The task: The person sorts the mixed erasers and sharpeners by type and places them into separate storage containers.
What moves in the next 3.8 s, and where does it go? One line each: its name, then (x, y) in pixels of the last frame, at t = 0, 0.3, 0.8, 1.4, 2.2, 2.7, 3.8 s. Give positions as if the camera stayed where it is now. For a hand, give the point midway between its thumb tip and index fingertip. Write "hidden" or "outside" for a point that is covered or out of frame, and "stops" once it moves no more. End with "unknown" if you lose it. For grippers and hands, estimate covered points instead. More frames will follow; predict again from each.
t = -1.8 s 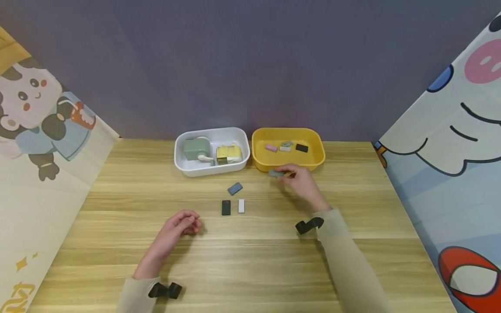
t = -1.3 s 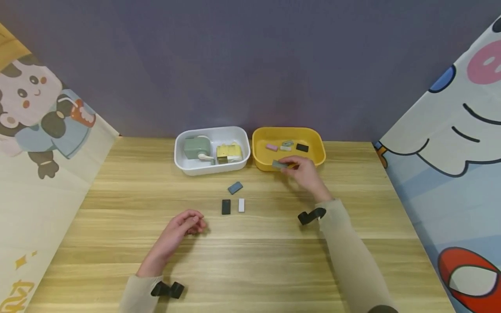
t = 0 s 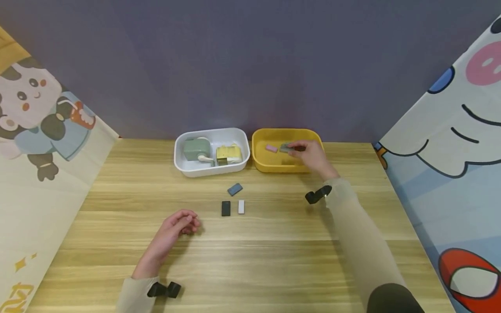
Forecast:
left hand: (195, 218) (194, 218) (193, 219) (193, 219) (194, 219) (190, 217) (169, 209)
right hand: (290, 149) (291, 146) (284, 142) (284, 140) (289, 144) (290, 143) (297, 155)

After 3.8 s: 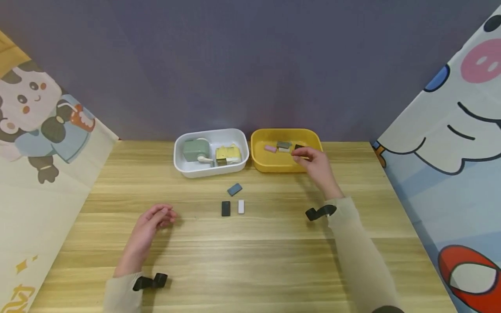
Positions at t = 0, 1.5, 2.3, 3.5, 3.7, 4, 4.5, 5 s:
white eraser: (241, 207) (241, 207) (241, 207) (241, 207) (241, 207) (241, 207) (244, 204) (251, 199)
left hand: (170, 210) (163, 213) (189, 217) (190, 219) (189, 219) (188, 220) (176, 216) (169, 214)
right hand: (296, 155) (275, 187) (251, 202) (241, 209) (241, 209) (241, 208) (245, 205) (252, 201)

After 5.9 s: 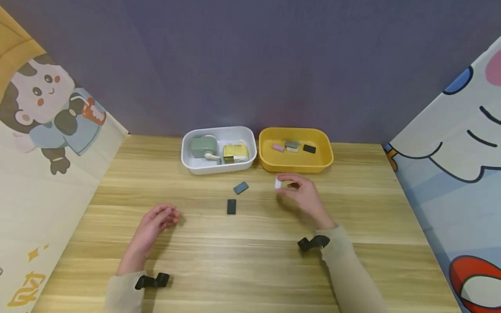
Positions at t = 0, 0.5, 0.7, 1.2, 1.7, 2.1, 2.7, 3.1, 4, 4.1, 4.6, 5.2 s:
white eraser: (278, 183) (287, 174) (287, 169) (287, 153) (290, 139) (300, 140) (300, 148) (301, 151) (302, 160) stops
left hand: (173, 211) (189, 213) (193, 213) (196, 215) (199, 215) (198, 214) (197, 214) (197, 214) (198, 214) (197, 214) (172, 211) (140, 206)
right hand: (280, 185) (289, 174) (290, 168) (289, 152) (292, 138) (302, 139) (302, 149) (303, 149) (303, 151) (303, 149) (299, 158) (291, 185)

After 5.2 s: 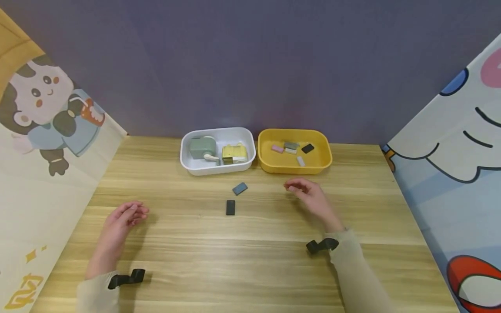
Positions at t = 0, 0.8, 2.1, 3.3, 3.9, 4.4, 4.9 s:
black eraser: (230, 208) (230, 208) (231, 209) (248, 197) (268, 164) (275, 147) (276, 135)
left hand: (139, 207) (165, 212) (186, 214) (165, 211) (168, 211) stops
right hand: (290, 186) (258, 206) (233, 210) (251, 198) (270, 165) (278, 147) (278, 134)

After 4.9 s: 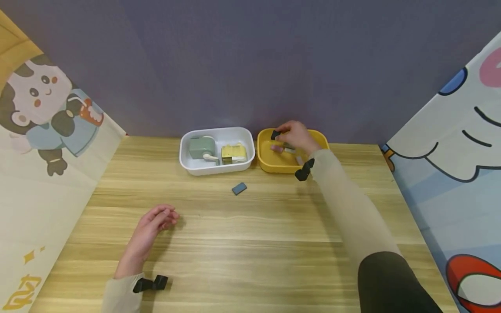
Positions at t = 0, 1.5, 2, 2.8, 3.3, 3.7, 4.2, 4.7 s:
black eraser: (276, 135) (273, 150) stops
left hand: (170, 211) (173, 213) (163, 211) (145, 209) (160, 211) (175, 212) (194, 216) (206, 222)
right hand: (278, 134) (278, 142) (288, 146) (298, 143) (295, 155) (287, 174) (278, 185) (260, 189)

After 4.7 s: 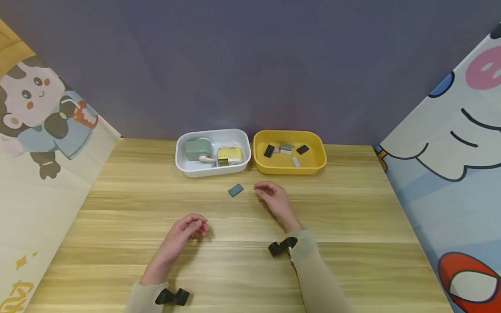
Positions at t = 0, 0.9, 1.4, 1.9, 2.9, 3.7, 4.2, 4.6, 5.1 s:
blue eraser: (236, 190) (235, 190) (237, 191) (242, 190) (256, 188) (263, 184) (275, 174) (279, 162) (280, 154)
left hand: (204, 223) (193, 217) (171, 214) (164, 213) (179, 215) (189, 218) (200, 221) (199, 220) (185, 215)
right hand: (257, 190) (237, 192) (237, 194) (242, 192) (258, 189) (266, 187) (278, 176) (283, 164) (284, 154)

